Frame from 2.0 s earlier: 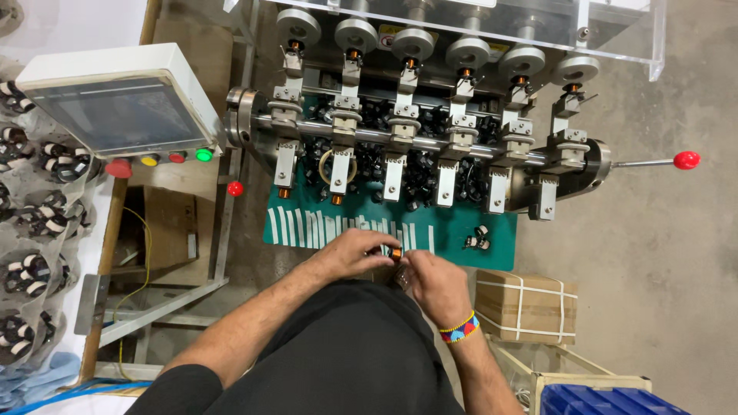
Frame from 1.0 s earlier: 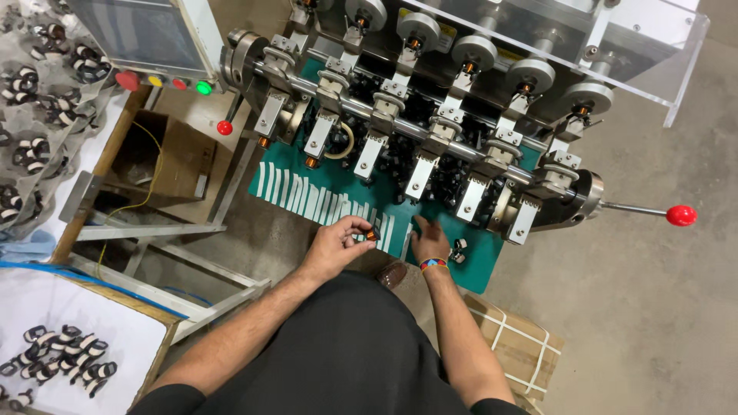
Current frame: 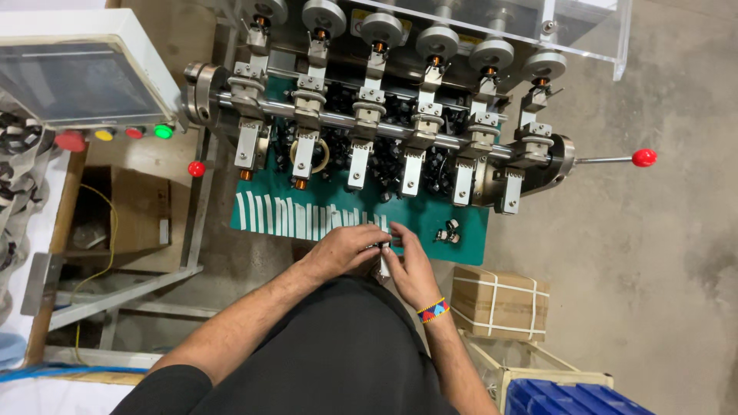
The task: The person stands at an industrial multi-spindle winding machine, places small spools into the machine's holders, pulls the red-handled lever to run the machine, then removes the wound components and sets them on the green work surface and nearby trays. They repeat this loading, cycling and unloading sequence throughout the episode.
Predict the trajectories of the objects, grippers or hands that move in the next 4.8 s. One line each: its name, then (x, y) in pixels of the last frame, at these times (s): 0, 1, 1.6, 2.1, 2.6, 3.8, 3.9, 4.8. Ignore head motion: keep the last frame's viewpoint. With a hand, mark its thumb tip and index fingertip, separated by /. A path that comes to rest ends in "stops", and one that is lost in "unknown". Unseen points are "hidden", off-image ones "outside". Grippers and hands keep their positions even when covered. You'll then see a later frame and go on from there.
copper-wound spool: (387, 242) (388, 240) (427, 239) (425, 233) stops
copper-wound spool: (300, 183) (300, 183) (300, 183) (300, 183) (300, 183) (357, 234) (374, 243) (371, 234)
left hand: (378, 253)/(388, 232) (380, 245)/(391, 234) (418, 248)/(421, 214) (325, 169)/(315, 158) (322, 215)/(328, 211) (354, 244)/(363, 214) (368, 250)/(380, 218) (373, 244)/(362, 225)
right hand: (386, 251)/(393, 232) (401, 240)/(403, 238) (431, 250)/(429, 230) (420, 238)/(427, 225) (334, 228)/(337, 210) (373, 247)/(374, 245) (391, 227)/(389, 231) (389, 218)/(388, 206)

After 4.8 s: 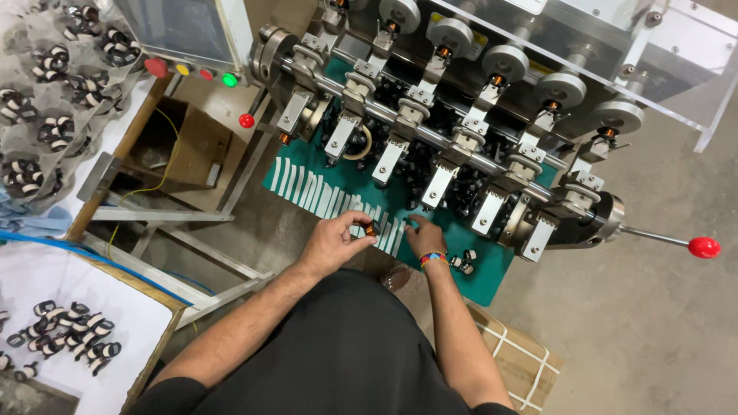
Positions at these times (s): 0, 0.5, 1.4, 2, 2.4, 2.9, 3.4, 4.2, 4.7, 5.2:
copper-wound spool: (370, 229) (361, 227) (363, 234) (374, 242) (387, 244) (438, 250) stops
copper-wound spool: (285, 138) (285, 138) (285, 138) (285, 138) (285, 138) (285, 138) (285, 138) (290, 192) (349, 200) (395, 221)
white tape strip: (399, 239) (361, 260) hidden hidden hidden hidden hidden hidden hidden hidden
left hand: (372, 241)/(368, 220) (361, 239)/(367, 209) (352, 227)/(364, 229) (366, 252)/(387, 219) (396, 256)/(402, 229) (311, 130)/(295, 113) (313, 180)/(317, 174) (274, 197)/(288, 181) (343, 211)/(356, 180) (388, 227)/(389, 213)
right hand: (404, 226)/(408, 215) (369, 251)/(371, 241) (369, 244)/(370, 238) (384, 242)/(388, 238) (402, 263)/(401, 241) (435, 254)/(442, 249) (332, 207)/(335, 194) (310, 184)/(300, 209) (347, 225)/(351, 228) (376, 246)/(366, 257)

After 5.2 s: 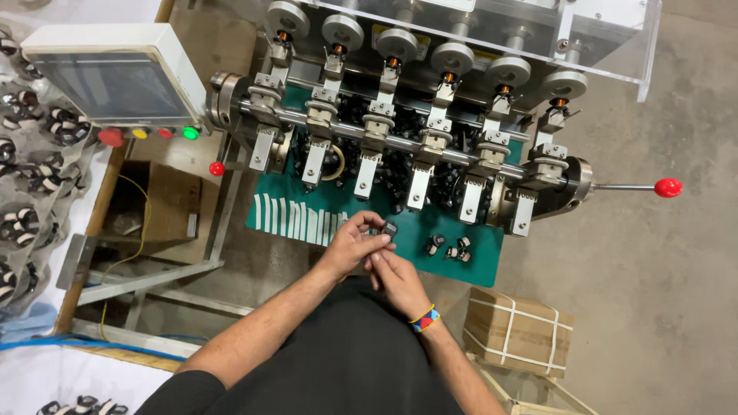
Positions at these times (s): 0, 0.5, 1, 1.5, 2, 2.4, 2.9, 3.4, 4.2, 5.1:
copper-wound spool: (389, 231) (355, 243) (358, 242) (351, 234) (349, 257) (370, 249) (415, 280) (457, 264) stops
white tape strip: (385, 240) (387, 243) (368, 268) (361, 247) hidden hidden hidden hidden hidden hidden
left hand: (383, 238)/(381, 224) (358, 254)/(348, 233) (358, 257)/(361, 226) (348, 245)/(353, 222) (342, 262)/(359, 251) (363, 259)/(380, 233) (407, 284)/(417, 265) (407, 227)/(390, 183) (400, 205)/(397, 173) (373, 200)/(385, 185)
right hand: (377, 259)/(369, 272) (388, 228)/(388, 219) (367, 254)/(368, 242) (361, 269)/(355, 273) (360, 259)/(359, 253) (386, 258)/(390, 248) (415, 287)/(417, 273) (450, 281)/(455, 270) (418, 359)/(422, 354) (401, 350)/(406, 347)

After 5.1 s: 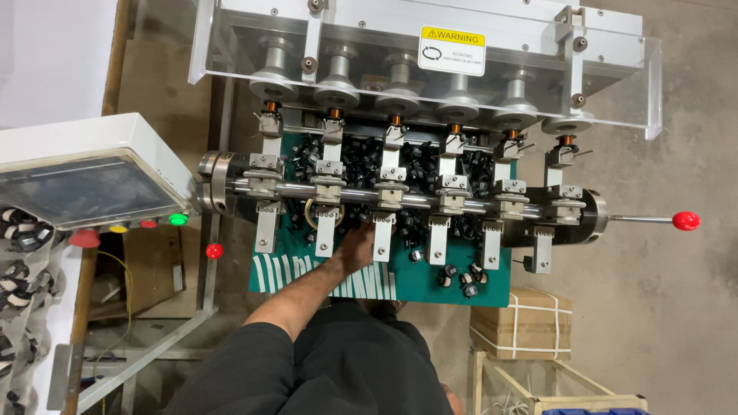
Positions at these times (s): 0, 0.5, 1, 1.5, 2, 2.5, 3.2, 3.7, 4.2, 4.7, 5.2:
empty black spool: hidden hidden hidden hidden (478, 299) (533, 277) stops
empty black spool: hidden hidden hidden hidden hidden hidden hidden (473, 290) (485, 273) stops
empty black spool: hidden hidden (362, 281) (378, 294) (447, 312) (447, 318) (453, 315) (431, 303) (409, 305) (430, 296) (425, 297)
left hand: (381, 244)/(391, 227) (388, 237)/(394, 225) (373, 263)/(378, 262) (395, 268)/(398, 284) (467, 289)/(466, 301) (458, 306)/(459, 299) (469, 304)/(466, 286) (447, 284)/(445, 279) (423, 303)/(420, 283) (443, 301)/(443, 272) (433, 302)/(432, 283)
right hand: (427, 383)/(431, 376) (428, 381)/(432, 372) (413, 263)/(424, 264) (415, 288)/(413, 280) (469, 301)/(473, 289) (525, 276)/(514, 271) (515, 278)/(493, 272) (464, 289)/(459, 279) (480, 269)/(471, 268) (446, 285)/(435, 282) (431, 284)/(423, 280)

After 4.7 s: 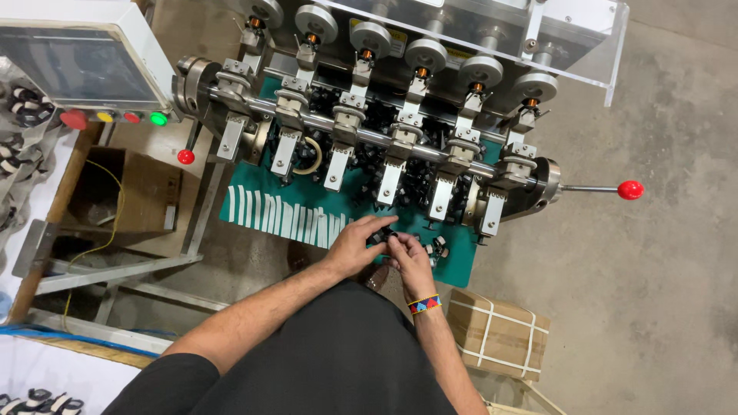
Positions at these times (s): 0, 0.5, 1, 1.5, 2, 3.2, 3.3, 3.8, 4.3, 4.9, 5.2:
empty black spool: (389, 235) (380, 232) (377, 212) (382, 208) stops
empty black spool: hidden hidden hidden hidden (327, 211) (331, 194) stops
empty black spool: hidden hidden hidden hidden hidden hidden hidden (276, 205) (280, 181) stops
empty black spool: (375, 239) (366, 236) (316, 231) (308, 225) (296, 213) (268, 216) (264, 210) (253, 219) (243, 228) (232, 193) (231, 187)
left hand: (386, 247)/(392, 218) (375, 243)/(377, 224) (332, 236)/(330, 217) (327, 232)/(320, 214) (323, 226)/(329, 205) (287, 225)/(289, 223) (286, 223)/(284, 212) (277, 218)/(279, 195) (250, 230)/(262, 223) (238, 207)/(239, 183) (228, 198)/(223, 173)
right hand: (397, 238)/(389, 237) (384, 236)/(379, 234) (394, 215)/(377, 211) (393, 212)/(380, 213) (347, 220)/(342, 220) (348, 202)/(339, 204) (346, 201)/(338, 204) (299, 211)/(297, 210) (300, 190)/(295, 190) (271, 201)/(268, 201) (252, 192)/(251, 192)

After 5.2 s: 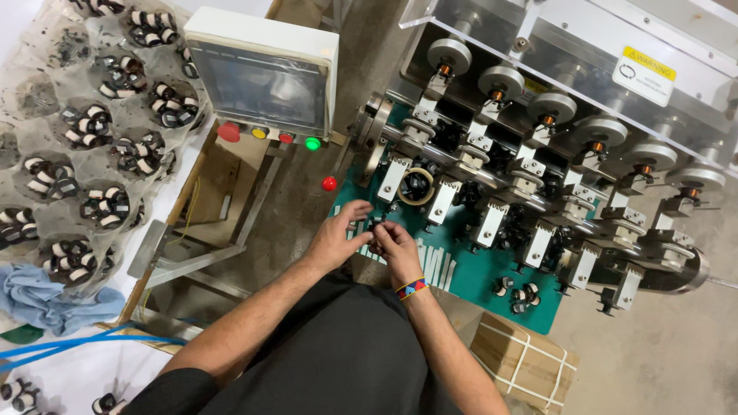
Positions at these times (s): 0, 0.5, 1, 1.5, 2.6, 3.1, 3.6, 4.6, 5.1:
empty black spool: (376, 225) (381, 206) (379, 206) (379, 206) hidden hidden hidden hidden hidden
bunch of taped spools: (519, 294) (519, 294) (519, 294) (519, 294) (515, 287) (514, 284) (514, 276) (270, 191) (64, 50)
left hand: (370, 234)/(364, 207) (350, 260)/(343, 248) (343, 272)/(333, 271) (332, 286)/(321, 293) (376, 351)/(368, 352) (377, 352)/(365, 351) (369, 352)/(362, 353) (259, 287)/(261, 287) (222, 276)/(221, 282)
right hand: (381, 226)/(376, 223) (383, 209)/(379, 210) (387, 251)/(394, 241) (499, 291)/(538, 279) (505, 299)/(515, 275) (509, 295)/(512, 278) (506, 284)/(509, 272) (261, 199)/(257, 186) (53, 66)/(52, 44)

